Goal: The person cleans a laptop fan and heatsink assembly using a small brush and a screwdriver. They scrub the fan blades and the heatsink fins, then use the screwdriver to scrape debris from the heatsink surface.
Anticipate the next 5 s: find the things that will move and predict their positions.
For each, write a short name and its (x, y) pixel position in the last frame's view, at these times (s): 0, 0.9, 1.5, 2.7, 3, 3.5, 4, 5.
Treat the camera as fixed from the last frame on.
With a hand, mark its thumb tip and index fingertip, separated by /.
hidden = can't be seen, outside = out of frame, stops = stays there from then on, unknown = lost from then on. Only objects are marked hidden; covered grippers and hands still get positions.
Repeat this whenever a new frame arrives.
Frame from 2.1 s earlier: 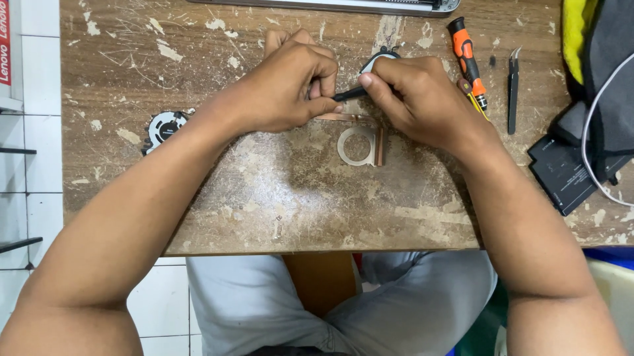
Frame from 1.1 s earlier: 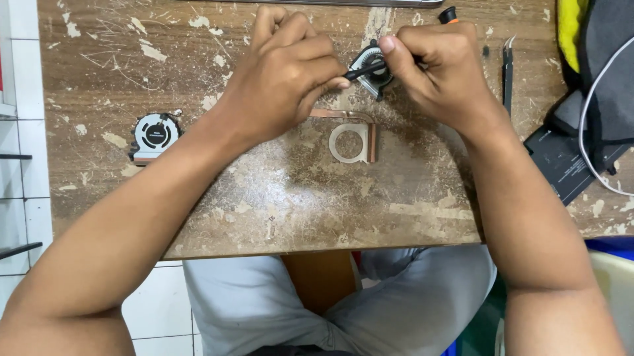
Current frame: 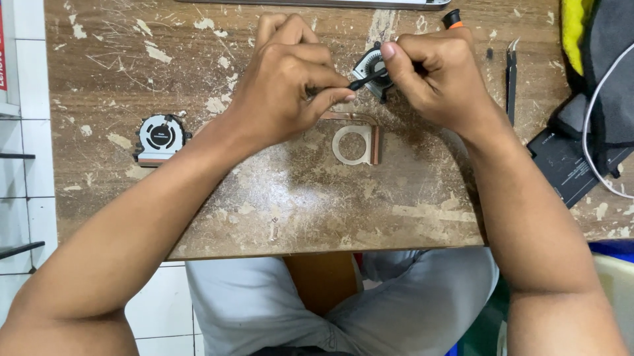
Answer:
small black brush: (372, 77) (373, 80) (375, 68) (382, 77) (382, 76) (382, 80) (378, 87) (402, 84)
left hand: (359, 106)/(350, 84) (357, 97)/(342, 88) (360, 86)/(350, 72) (357, 87)/(340, 102) (359, 93)/(347, 97) (357, 99)/(349, 93) (356, 98)/(346, 95) (364, 92)/(348, 100)
right hand: (384, 47)/(425, 84) (379, 55)/(424, 87) (385, 43)/(419, 89) (353, 88)/(362, 75) (352, 90)/(360, 74) (350, 97)/(356, 82) (350, 97)/(358, 91) (365, 81)/(370, 89)

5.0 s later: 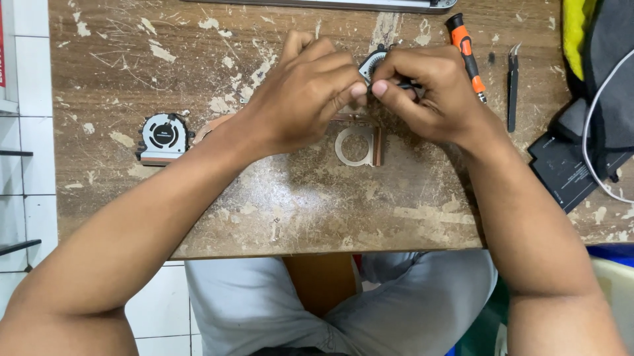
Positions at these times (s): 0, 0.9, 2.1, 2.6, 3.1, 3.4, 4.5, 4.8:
small black brush: (406, 86) (406, 88) (401, 43) (394, 47) (385, 60) (391, 43) (388, 67) (383, 73)
black laptop fan with exposed blades: (374, 67) (374, 67) (385, 71) (385, 77) (376, 85) (354, 66) (367, 108) (366, 110)
left hand: (368, 93)/(351, 101) (369, 93)/(355, 96) (355, 104)/(343, 92) (358, 92)/(351, 76) (362, 100)/(354, 76) (334, 53)/(336, 40) (376, 120)/(378, 81) (369, 120)/(371, 108)
right hand: (369, 82)/(374, 91) (366, 82)/(379, 90) (369, 87)/(403, 44) (370, 87)/(391, 56) (354, 94)/(370, 71) (350, 117)/(374, 51) (385, 69)/(389, 61) (372, 74)/(377, 69)

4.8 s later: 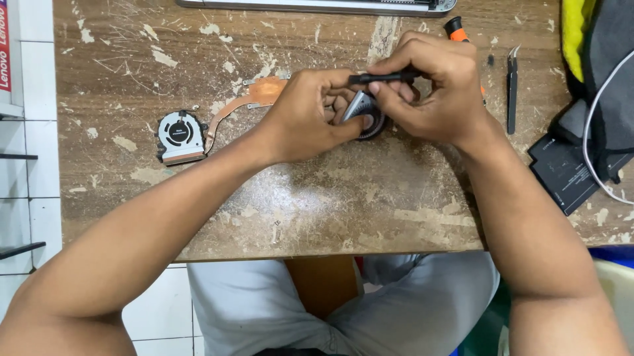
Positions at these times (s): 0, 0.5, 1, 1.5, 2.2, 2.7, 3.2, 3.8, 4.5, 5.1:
small black brush: (382, 77) (390, 76) (382, 85) (381, 86) (374, 93) (378, 92) (385, 99) (395, 91) (386, 80) (388, 71)
black laptop fan with exposed blades: (365, 116) (360, 113) (353, 109) (357, 114) (353, 118) (351, 112) (353, 113) (351, 107) (348, 104) (345, 89)
left hand: (369, 124)/(370, 112) (370, 107)/(383, 93) (370, 124)/(377, 97) (380, 145)/(383, 79) (367, 142)/(377, 84) (369, 131)/(380, 66) (373, 134)/(382, 70) (378, 129)/(376, 53) (373, 125)/(370, 37) (365, 116)/(359, 28)
right hand: (372, 78)/(376, 74) (376, 73)/(392, 71) (353, 93)/(369, 84) (351, 97)/(366, 87) (347, 99)/(360, 92) (354, 95)/(366, 91) (360, 104)/(374, 96) (378, 108)/(381, 95) (360, 95)/(369, 84) (364, 86)/(373, 88)

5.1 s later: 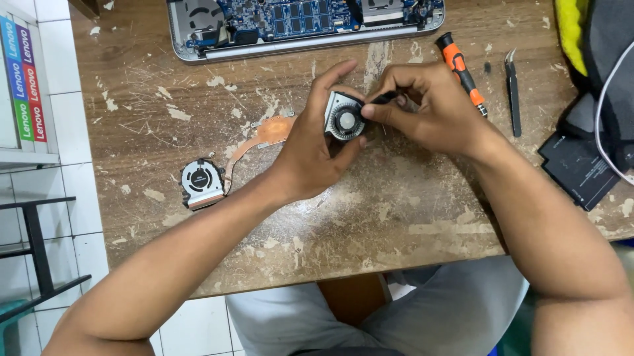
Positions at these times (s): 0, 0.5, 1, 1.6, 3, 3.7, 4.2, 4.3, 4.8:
small black brush: (384, 98) (379, 124) (372, 133) (374, 108) (361, 115) (379, 97) (386, 97) (385, 108) (383, 127)
black laptop fan with exposed blades: (346, 119) (346, 119) (349, 118) (356, 125) (357, 131) (367, 127) (370, 125) (365, 125) (362, 126)
left hand: (367, 140)/(351, 63) (362, 139)/(348, 62) (359, 151)/(359, 91) (364, 148)/(370, 98) (368, 148)/(366, 126) (373, 157)/(373, 102) (378, 153)/(377, 98) (378, 151)/(377, 96) (368, 151)/(377, 97)
right hand: (363, 114)/(372, 114) (358, 138)/(372, 138) (356, 150)/(359, 137) (354, 111)/(362, 105) (350, 115)/(354, 108) (365, 98)/(370, 94) (366, 102)/(367, 96) (364, 114)/(364, 111) (361, 145)/(356, 138)

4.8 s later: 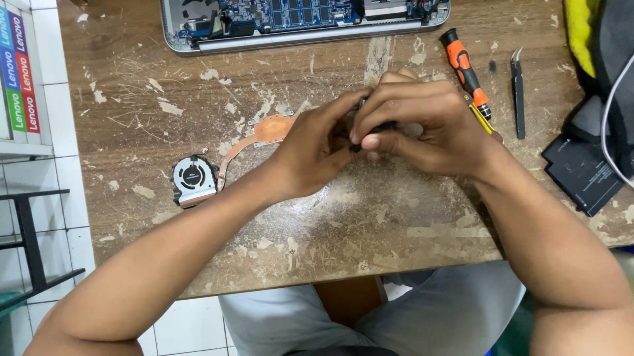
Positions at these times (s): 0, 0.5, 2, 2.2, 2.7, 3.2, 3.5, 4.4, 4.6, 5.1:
small black brush: (382, 127) (382, 130) (394, 86) (398, 87) (393, 108) (395, 100) (393, 107) (403, 80) (398, 95) (394, 95)
black laptop fan with exposed blades: (361, 125) (358, 122) (367, 117) (365, 113) (360, 116) (362, 114) (367, 126) (366, 113) (361, 108) (372, 126)
left hand: (367, 151)/(377, 95) (368, 152)/(378, 99) (375, 149)/(375, 91) (373, 145)/(373, 84) (371, 147)/(372, 89) (375, 148)/(375, 86) (368, 150)/(378, 98) (374, 146)/(373, 85) (372, 141)/(369, 80) (371, 153)/(375, 97)
right hand: (359, 145)/(354, 138) (358, 142)/(356, 139) (371, 91)/(381, 89) (372, 94)/(382, 92) (366, 123)/(365, 115) (369, 116)/(374, 112) (364, 121)/(365, 114) (376, 88)/(385, 88) (370, 110)/(378, 111) (367, 102)/(369, 98)

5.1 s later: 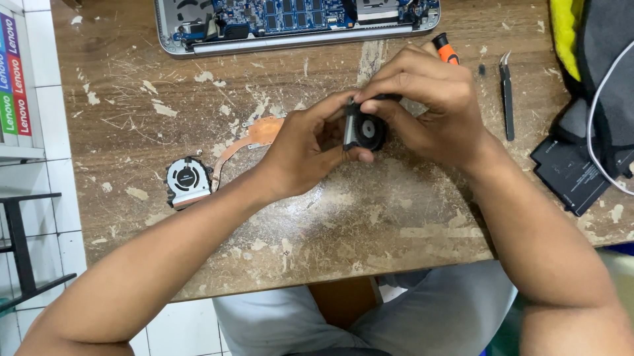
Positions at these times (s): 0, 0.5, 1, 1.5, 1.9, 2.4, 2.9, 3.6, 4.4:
small black brush: (386, 97) (392, 92) (390, 92) (390, 104) (405, 82) (390, 99) (391, 99) (400, 105) (391, 92)
black laptop fan with exposed blades: (366, 128) (356, 110) (364, 122) (354, 108) (366, 122) (362, 120) (362, 119) (364, 123) (363, 126)
left hand: (365, 154)/(368, 99) (365, 143)/(363, 83) (367, 151)/(369, 96) (364, 142)/(362, 81) (368, 153)/(371, 93) (368, 152)/(369, 88) (370, 151)/(370, 88) (370, 156)/(372, 95) (364, 155)/(370, 99)
right hand: (360, 104)/(362, 100) (366, 107)/(369, 105) (365, 100)/(366, 93) (364, 123)/(367, 116) (376, 96)/(377, 90) (364, 102)/(369, 100) (366, 101)/(371, 99) (371, 117)/(377, 114) (360, 103)/(364, 105)

